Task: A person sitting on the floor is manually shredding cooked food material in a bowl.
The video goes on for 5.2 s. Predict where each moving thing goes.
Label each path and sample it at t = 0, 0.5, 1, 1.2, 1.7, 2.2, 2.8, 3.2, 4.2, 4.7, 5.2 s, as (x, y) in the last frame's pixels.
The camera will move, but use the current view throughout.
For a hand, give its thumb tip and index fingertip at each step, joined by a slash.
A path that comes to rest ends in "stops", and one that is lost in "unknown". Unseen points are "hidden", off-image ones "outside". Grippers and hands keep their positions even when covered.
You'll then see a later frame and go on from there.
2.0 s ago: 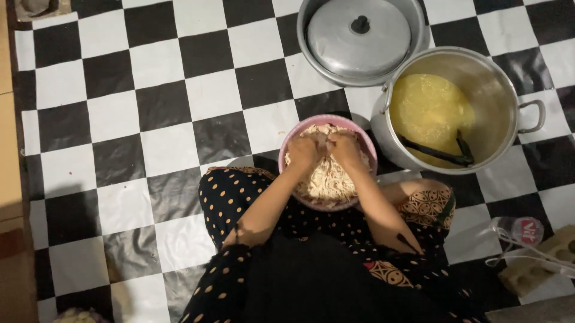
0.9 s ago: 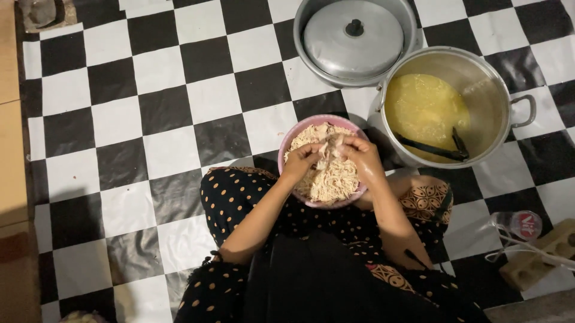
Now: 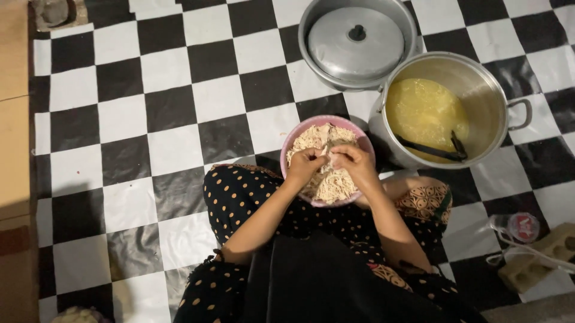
piece of cooked chicken: (330, 159) (330, 158) (328, 158) (327, 159) (326, 159) (330, 159) (330, 158) (329, 156) (321, 148) hidden hidden
left hand: (326, 161)/(324, 159) (327, 160)/(326, 153) (325, 160)/(324, 154) (324, 161)/(323, 156) (322, 163)/(321, 155) (325, 161)/(326, 151) (321, 158)/(322, 150) (321, 161)/(320, 140) (320, 159)/(317, 152) (331, 173)/(329, 169) (315, 165)/(314, 164)
right hand: (336, 159)/(332, 150) (341, 159)/(332, 152) (334, 157)/(332, 152) (333, 158)/(330, 152) (336, 160)/(330, 153) (329, 161)/(329, 152) (342, 154)/(334, 151) (338, 155)/(332, 150) (354, 150)/(350, 143) (339, 171)/(334, 164) (339, 161)/(336, 159)

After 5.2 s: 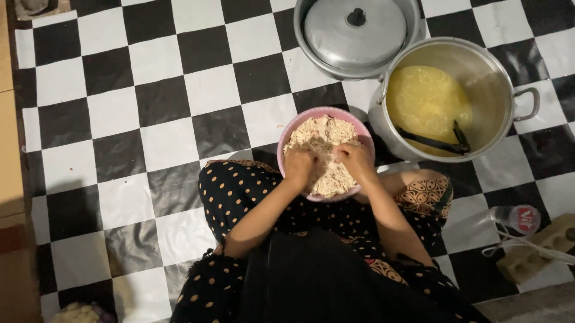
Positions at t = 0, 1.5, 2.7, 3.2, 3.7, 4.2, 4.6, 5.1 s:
left hand: (314, 160)/(313, 159) (322, 150)/(321, 139) (327, 153)/(324, 141) (323, 149)/(325, 146) (323, 154)/(324, 146) (321, 152)/(321, 146) (326, 151)/(325, 148) (318, 156)/(318, 153)
right hand: (338, 156)/(335, 153) (335, 149)/(334, 138) (333, 151)/(333, 145) (342, 147)/(334, 143) (333, 149)/(328, 144) (339, 155)/(328, 145) (335, 151)/(334, 144) (344, 153)/(337, 150)

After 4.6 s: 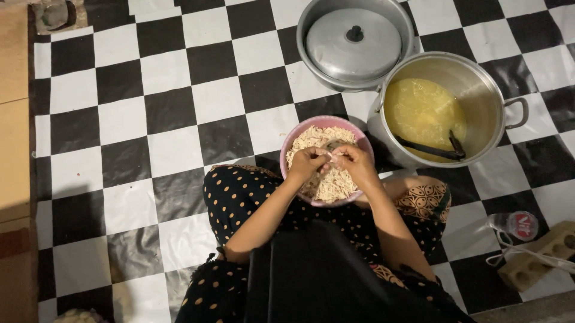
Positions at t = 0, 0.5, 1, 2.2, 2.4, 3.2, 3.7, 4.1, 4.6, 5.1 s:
piece of cooked chicken: (331, 158) (329, 159) (330, 160) (326, 155) (329, 155) (332, 158) (331, 158) (336, 139) hidden hidden
left hand: (328, 158)/(327, 156) (320, 164)/(320, 161) (326, 161)/(326, 154) (326, 163)/(322, 151) (323, 156)/(325, 153) (333, 161)/(331, 151) (330, 161)/(329, 154) (336, 144)/(335, 130) (304, 159)/(303, 160) (325, 158)/(325, 152)
right hand: (337, 159)/(336, 152) (345, 160)/(339, 158) (338, 157)/(335, 151) (332, 162)/(331, 156) (336, 161)/(333, 154) (339, 160)/(335, 152) (335, 163)/(332, 157) (340, 145)/(338, 138) (339, 168)/(334, 162) (333, 162)/(334, 156)

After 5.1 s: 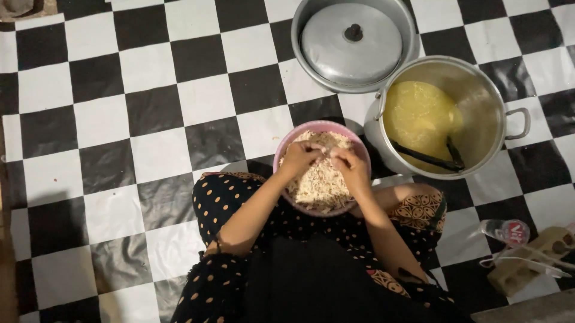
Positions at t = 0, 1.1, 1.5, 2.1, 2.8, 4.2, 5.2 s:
left hand: (320, 158)/(320, 152) (314, 162)/(311, 154) (311, 159)/(310, 149) (319, 172)/(321, 166) (323, 178)/(322, 172) (325, 138)/(320, 133) (315, 151)/(315, 141)
right hand: (329, 163)/(329, 157) (329, 164)/(328, 160) (336, 163)/(331, 161) (328, 168)/(327, 162) (326, 176)/(325, 169) (342, 174)/(342, 171) (342, 146)/(346, 137)

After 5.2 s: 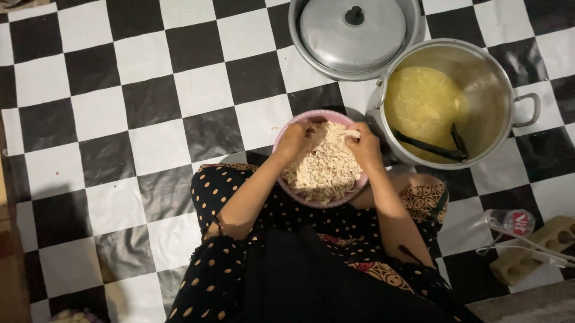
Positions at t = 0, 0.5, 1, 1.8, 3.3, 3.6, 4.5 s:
left hand: (316, 144)/(316, 134) (320, 143)/(317, 138) (318, 140)/(320, 135) (319, 149)/(316, 137) (321, 131)/(322, 131) (333, 124)/(328, 125) (324, 148)/(324, 134)
right hand: (344, 139)/(348, 130) (330, 148)/(330, 140) (322, 145)/(324, 140) (327, 129)/(327, 121) (345, 160)/(338, 156) (338, 172)/(335, 166) (331, 146)/(331, 136)

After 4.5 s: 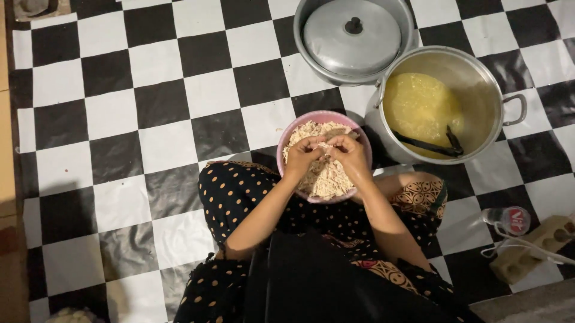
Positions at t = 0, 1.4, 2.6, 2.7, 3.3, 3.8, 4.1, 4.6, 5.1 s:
small pale chicken scrap: (325, 147) (408, 110) hidden hidden hidden hidden hidden hidden hidden
left hand: (323, 153)/(322, 139) (310, 152)/(309, 146) (318, 156)/(317, 151) (319, 155)/(317, 150) (327, 171)/(327, 169) (314, 139)/(313, 140) (332, 162)/(327, 156) (352, 140)/(352, 135) (332, 150)/(333, 141)
right hand: (329, 151)/(329, 141) (407, 108)/(414, 106) (320, 160)/(320, 151) (319, 158)/(320, 150) (336, 171)/(339, 163) (333, 169)/(334, 164) (332, 159)/(333, 153) (334, 180)/(333, 177) (333, 155)/(337, 137)

